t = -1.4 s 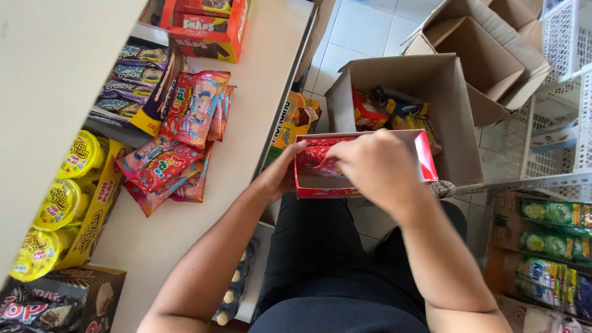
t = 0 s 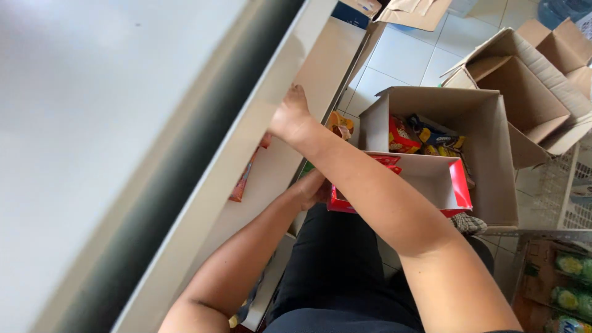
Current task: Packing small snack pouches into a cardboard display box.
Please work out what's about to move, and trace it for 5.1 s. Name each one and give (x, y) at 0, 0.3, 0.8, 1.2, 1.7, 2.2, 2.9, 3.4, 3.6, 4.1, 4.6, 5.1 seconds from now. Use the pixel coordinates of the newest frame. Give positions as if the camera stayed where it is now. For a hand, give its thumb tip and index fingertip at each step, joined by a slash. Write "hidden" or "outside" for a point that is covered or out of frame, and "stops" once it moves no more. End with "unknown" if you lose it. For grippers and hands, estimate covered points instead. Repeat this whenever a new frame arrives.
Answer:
red cardboard display box: (403, 183) (406, 185) (392, 192) (396, 190) (399, 194) (407, 193) (406, 189) (399, 194) (399, 204) (398, 203) (403, 195) (402, 193)
red Yupi candy pouch: hidden (263, 132) (389, 146) (370, 192) (362, 200) stops
red Yupi candy pouch: (227, 163) (227, 163) (227, 163) (227, 163) (227, 163) (227, 163) (335, 156) (408, 152) (417, 180) (364, 208) (356, 209) (355, 211)
left hand: (337, 161)/(347, 171) (338, 158)/(348, 169) (334, 159)/(346, 170) (336, 158)/(349, 172) (342, 163)/(351, 169) (343, 165)/(356, 173) (345, 157)/(353, 164) (340, 161)/(354, 169) (343, 164)/(356, 172) stops
right hand: (252, 105)/(259, 93) (253, 108)/(269, 84) (401, 163)/(410, 144) (379, 205)/(385, 182) (378, 201)/(380, 196) (345, 175)/(347, 167) (248, 166)/(246, 156) (450, 157)/(448, 162) (456, 187)/(464, 189) (386, 219)/(390, 209) (378, 215)/(380, 210) (373, 219)/(376, 210)

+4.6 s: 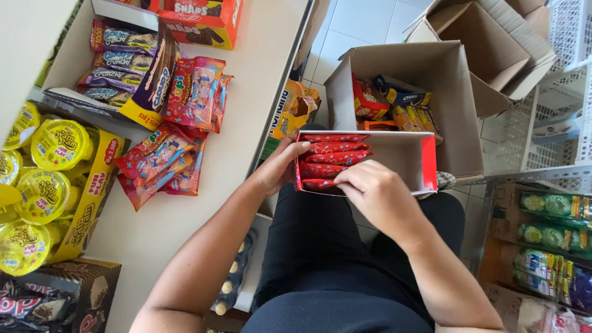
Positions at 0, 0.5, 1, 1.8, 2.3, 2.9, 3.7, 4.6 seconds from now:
red Yupi candy pouch: (194, 92) (194, 92) (194, 92) (221, 96) (397, 96) (382, 148) (382, 148) (367, 147)
right hand: (340, 187)/(341, 181) (336, 191)/(337, 182) (317, 158)/(315, 149) (221, 70)/(228, 62) (425, 105)/(428, 69) (392, 153)/(406, 123) (385, 158)/(389, 144) (367, 158)/(359, 143)

